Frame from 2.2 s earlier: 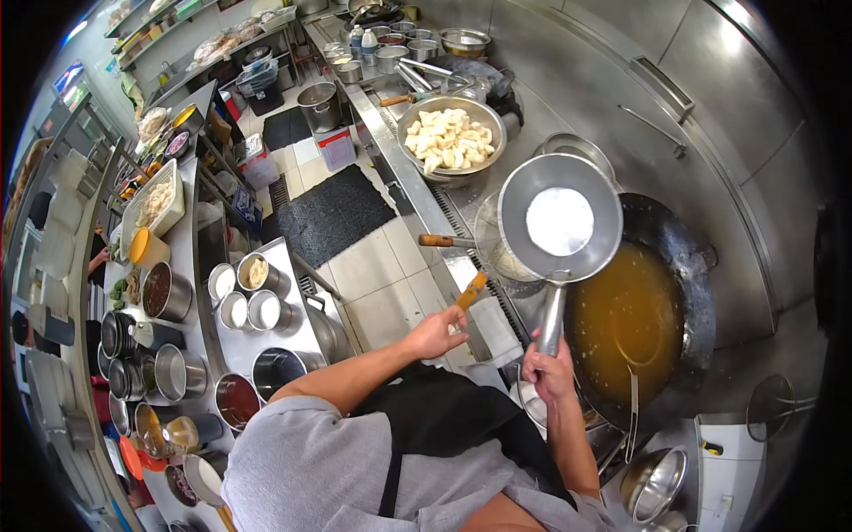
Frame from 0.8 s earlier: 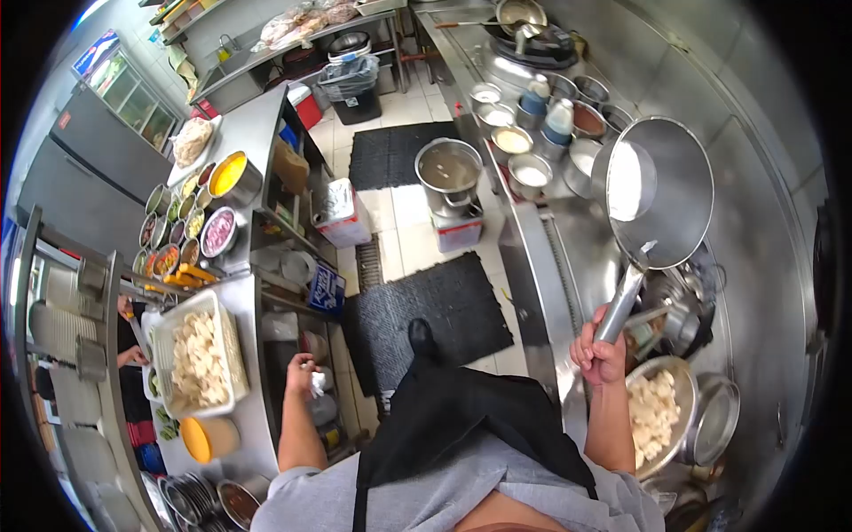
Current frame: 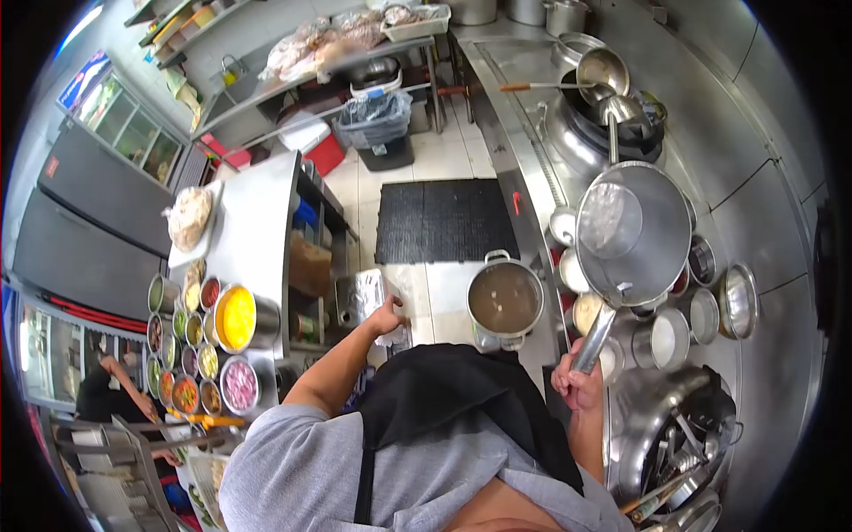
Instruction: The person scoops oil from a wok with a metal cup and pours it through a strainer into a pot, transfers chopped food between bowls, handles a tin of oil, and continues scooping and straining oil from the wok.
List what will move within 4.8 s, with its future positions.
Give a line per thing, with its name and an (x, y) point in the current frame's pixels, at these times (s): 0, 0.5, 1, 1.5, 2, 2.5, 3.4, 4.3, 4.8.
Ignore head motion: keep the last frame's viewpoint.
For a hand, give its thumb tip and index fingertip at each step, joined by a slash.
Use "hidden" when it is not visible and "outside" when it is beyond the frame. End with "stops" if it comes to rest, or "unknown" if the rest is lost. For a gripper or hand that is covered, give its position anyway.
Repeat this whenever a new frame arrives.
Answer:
metal scoop cup with long handle: (632, 235) (577, 133) (577, 97) (608, 416) outside outside outside hidden hidden
crumpled plastic wrapper: (395, 336) (371, 171) (377, 74) hidden hidden hidden hidden hidden hidden
left hand: (403, 318)/(397, 303) (368, 173)/(371, 160) (381, 90)/(378, 84) (493, 166)/(513, 188) outside outside outside outside unknown
right hand: (574, 375)/(575, 349) (510, 206)/(522, 205) (485, 136)/(502, 143) (483, 332)/(500, 348) (378, 528)/outside outside outside unknown

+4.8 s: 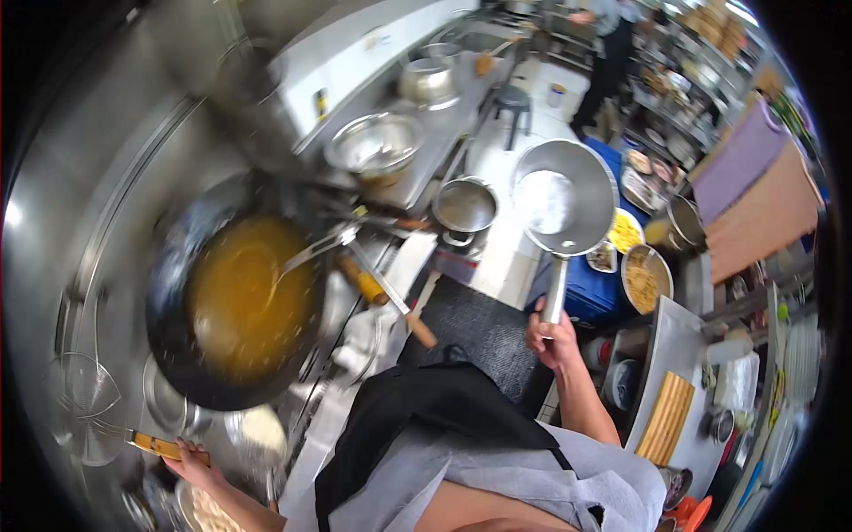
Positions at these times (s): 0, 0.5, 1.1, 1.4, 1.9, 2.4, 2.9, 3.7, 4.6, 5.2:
metal scoop cup with long handle: (564, 198) (595, 195) (602, 216) (542, 153) (343, 145) (167, 403) (158, 463) (151, 429) (463, 110) (368, 94)
wire spider strainer with wooden handle: (88, 406) (365, 121) (352, 143) stops
fine mesh skimmer with metal handle: (248, 279) (248, 279) (248, 279) (248, 279) (248, 279) (248, 279) (248, 279) (248, 279) (237, 285) (201, 299)
left hand: (175, 441)/(161, 440) (395, 166)/(405, 168) (381, 179)/(381, 178) (394, 194)/(386, 196) (290, 419)/(279, 405) outside outside (259, 495)/(256, 485) (279, 257)/(278, 254) (249, 361)/(241, 354)
right hand: (542, 326)/(540, 307) (579, 290)/(575, 279) (580, 306)/(578, 296) (548, 249)/(540, 239) (437, 261)/(416, 248) (286, 461)/(275, 441) (229, 503)/(231, 491) (242, 487)/(239, 474) (512, 220)/(497, 211) (438, 189)/(425, 182)

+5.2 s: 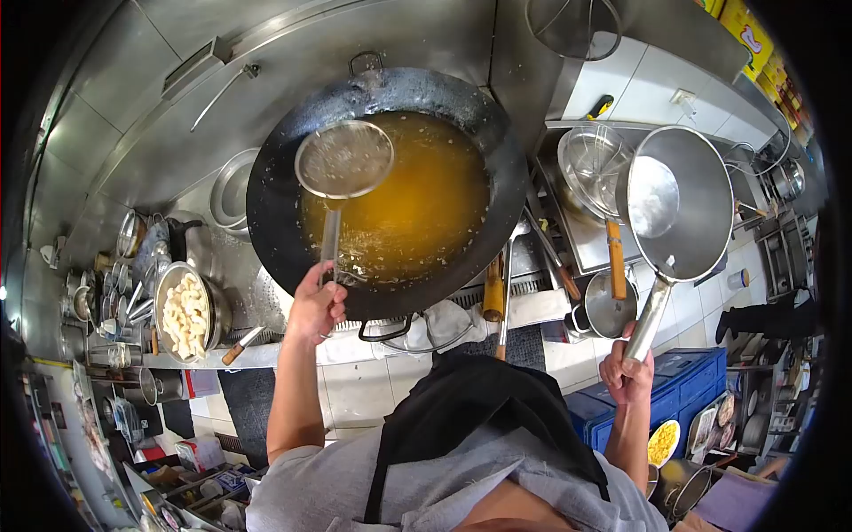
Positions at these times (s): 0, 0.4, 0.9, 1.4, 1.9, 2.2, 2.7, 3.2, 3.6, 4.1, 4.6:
metal scoop cup with long handle: (676, 205) (659, 227) (708, 272) (693, 258) (652, 241) (643, 222) (650, 221) (678, 247) (702, 263) (679, 249) (646, 229)
fine mesh skimmer with metal handle: (343, 160) (253, 165) (370, 194) (398, 130) (335, 136) (194, 252) (189, 259) (272, 172) (366, 191) (442, 173) (417, 136)
left hand: (336, 284)/(334, 265) (240, 308)/(233, 280) (347, 303)/(346, 283) (394, 217)/(393, 207) (341, 282)/(337, 262) (290, 396)/(272, 379) (285, 384)/(262, 365) (267, 290)/(257, 261) (327, 309)/(325, 275) (399, 293)/(400, 268) (405, 270)/(405, 248)
right hand: (628, 361)/(627, 330) (630, 373)/(625, 345) (671, 378)/(667, 357) (645, 391)/(644, 365) (615, 384)/(614, 358) (623, 369)/(619, 342) (637, 367)/(629, 341) (655, 374)/(653, 339) (665, 379)/(666, 347) (653, 377)/(651, 344) (636, 368)/(628, 333)

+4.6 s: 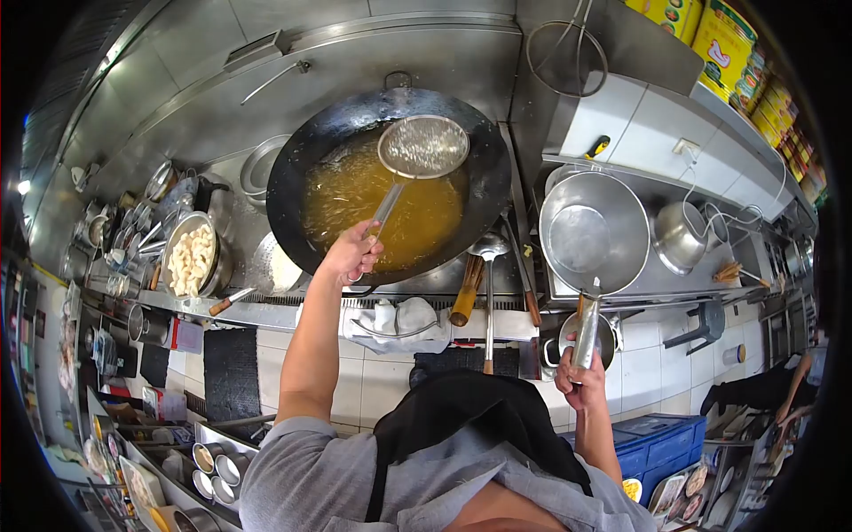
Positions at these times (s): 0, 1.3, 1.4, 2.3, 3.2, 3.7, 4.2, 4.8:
metal scoop cup with long handle: (594, 234) (577, 217) (602, 222) (658, 301) (627, 264) (624, 263) (627, 270) (617, 262)
fine mesh skimmer with metal handle: (423, 148) (222, 207) (209, 176) (377, 179) (431, 157) (285, 137) (358, 163) (424, 154)
left hand: (375, 239)/(381, 224) (268, 325)/(254, 304) (254, 302)/(238, 281) (316, 253)/(324, 236) (364, 245)/(372, 233) (274, 234)/(274, 212) (313, 236)/(319, 219) (377, 220)/(381, 209)
right hand: (571, 371)/(570, 337) (553, 355)/(555, 328) (559, 362)/(564, 329) (603, 393)/(608, 373) (584, 374)/(586, 350) (583, 371)/(585, 347) (580, 377)/(585, 353) (575, 372)/(579, 349)

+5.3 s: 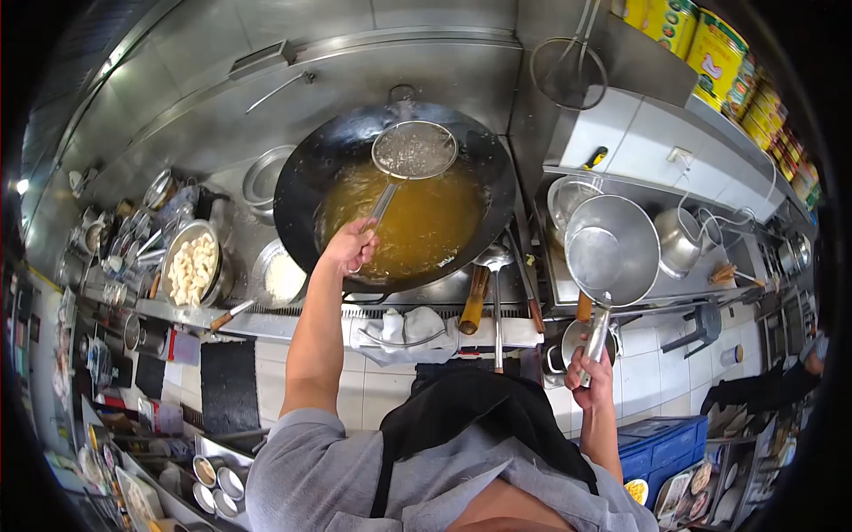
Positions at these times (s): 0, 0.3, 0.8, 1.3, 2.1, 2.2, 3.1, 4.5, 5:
metal scoop cup with long handle: (612, 251) (604, 247) (584, 242) (621, 251) (645, 292) (644, 292) (632, 270) (620, 252) (624, 259)
fine mesh skimmer with metal handle: (414, 150) (295, 146) (256, 266) (233, 152) (368, 210) (382, 206) (427, 149) (387, 228) (448, 201)
left hand: (373, 235)/(376, 224) (302, 271)/(295, 251) (296, 357)/(282, 338) (260, 285)/(248, 261) (316, 286)/(322, 269) (331, 282)/(336, 267) (407, 205)/(407, 201) (328, 296)/(335, 282) (378, 267)/(384, 256)
right hand: (585, 360)/(584, 336) (583, 354)/(583, 333) (572, 347)/(573, 326) (595, 360)/(594, 337) (609, 383)/(610, 364) (608, 383)/(608, 364) (600, 372)/(598, 350) (597, 353)/(594, 332) (597, 359)/(593, 337)

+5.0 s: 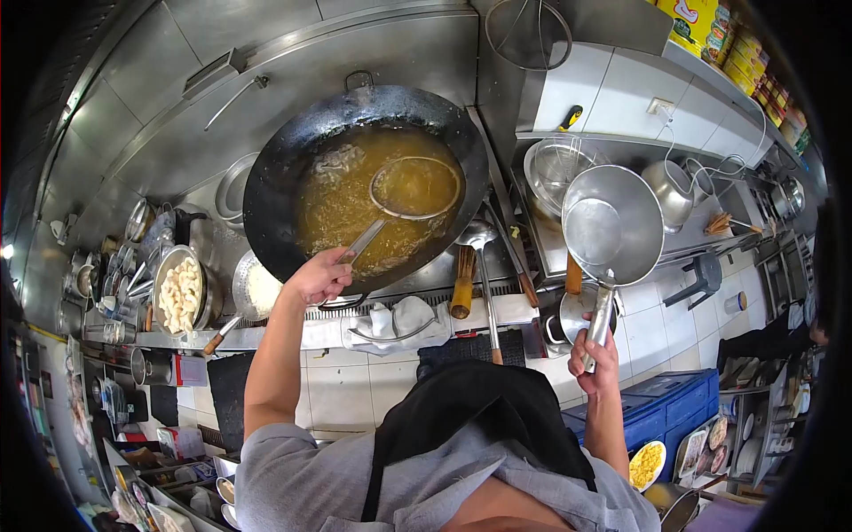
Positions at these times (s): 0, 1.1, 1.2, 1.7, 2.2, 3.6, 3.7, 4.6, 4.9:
metal scoop cup with long handle: (612, 227) (560, 211) (546, 205) (541, 166) (666, 195) (378, 155) (381, 153) (352, 177) (327, 187)
fine mesh skimmer with metal handle: (414, 188) (188, 222) (191, 251) (182, 243) (528, 160) (542, 169) stops
left hand: (350, 269)/(355, 255) (247, 349)/(227, 328) (256, 366)/(237, 345) (261, 349)/(248, 337) (490, 291)/(491, 267) (303, 347)/(307, 331) (314, 370)/(316, 357) (325, 410)/(326, 404) (329, 417)/(328, 410)
right hand: (592, 340)/(586, 314) (562, 334)/(561, 304) (554, 332)/(551, 302) (552, 307)/(547, 276) (658, 321)/(647, 290) (419, 205)/(419, 197) (420, 203)/(421, 193) (372, 223)/(375, 220) (351, 208)/(354, 210)

